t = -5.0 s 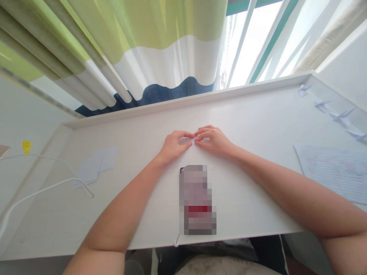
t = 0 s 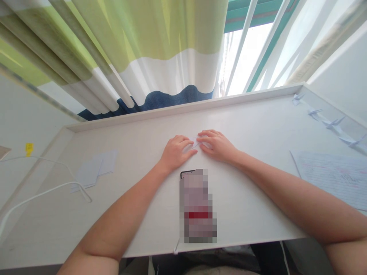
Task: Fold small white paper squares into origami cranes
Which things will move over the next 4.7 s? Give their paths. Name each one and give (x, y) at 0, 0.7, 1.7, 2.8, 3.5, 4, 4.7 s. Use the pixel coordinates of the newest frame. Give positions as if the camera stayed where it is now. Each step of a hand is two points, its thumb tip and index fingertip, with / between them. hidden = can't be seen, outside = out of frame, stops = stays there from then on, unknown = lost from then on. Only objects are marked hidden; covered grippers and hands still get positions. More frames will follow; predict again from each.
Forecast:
left hand: (196, 150)/(194, 143) (190, 143)/(191, 145) (195, 149)/(196, 149) (195, 143)/(196, 143) (193, 145)/(195, 144) stops

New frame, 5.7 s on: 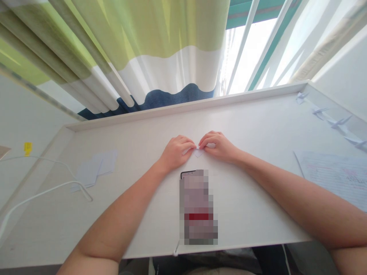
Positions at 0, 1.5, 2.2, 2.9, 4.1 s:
left hand: (192, 149)/(196, 150) (195, 149)/(193, 146) (197, 146)/(192, 144) (199, 143)/(193, 144) (200, 146)/(195, 143)
right hand: (204, 147)/(200, 151) (202, 140)/(199, 142) (202, 140)/(201, 144) (200, 140)/(198, 139) (200, 141)/(200, 144)

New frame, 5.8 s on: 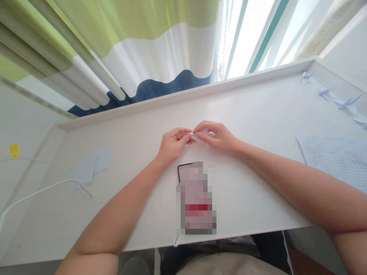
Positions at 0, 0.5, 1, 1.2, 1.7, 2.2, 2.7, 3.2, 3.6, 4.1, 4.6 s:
left hand: (196, 134)/(192, 133) (195, 135)/(192, 134) (197, 137)/(194, 137) (198, 138)/(195, 139) stops
right hand: (196, 133)/(194, 136) (197, 131)/(197, 129) (196, 133)/(196, 127) (196, 133)/(197, 127) (195, 130)/(196, 126) (195, 132)/(195, 130) (196, 131)/(195, 129) (197, 131)/(195, 130) (197, 132)/(197, 132) (195, 134)/(196, 136) (194, 135)/(194, 135)

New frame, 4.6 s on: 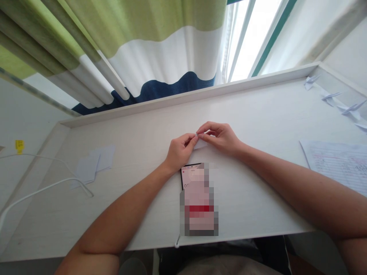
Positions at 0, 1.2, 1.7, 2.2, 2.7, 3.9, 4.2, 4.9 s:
small folded white paper: (201, 142) (200, 143) (202, 142) (203, 143) (204, 141) (203, 136) (202, 137) (196, 133)
left hand: (200, 137)/(200, 141) (199, 137)/(199, 142) (204, 141)/(201, 142) (202, 138)/(201, 146) (204, 137)/(203, 150) (202, 138)/(202, 148) (202, 136)/(201, 144) (196, 131)/(196, 132)

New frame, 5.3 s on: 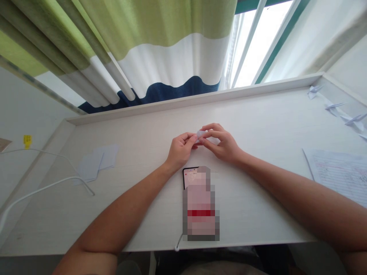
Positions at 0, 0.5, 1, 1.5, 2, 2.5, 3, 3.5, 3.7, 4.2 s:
left hand: (200, 133)/(200, 138) (203, 135)/(203, 136) (205, 138)/(203, 140) (207, 141)/(202, 140) (204, 140)/(204, 145) (203, 138)/(203, 145) (205, 139)/(204, 147) (207, 140)/(203, 144) (209, 140)/(207, 148) (205, 135)/(204, 151)
right hand: (200, 140)/(201, 142) (201, 135)/(204, 137) (202, 134)/(205, 136) (203, 135)/(205, 135) (199, 137)/(202, 137) (198, 137)/(208, 142) (198, 138)/(208, 141) (199, 137)/(204, 142) (200, 136)/(204, 142) (200, 138)/(206, 145)

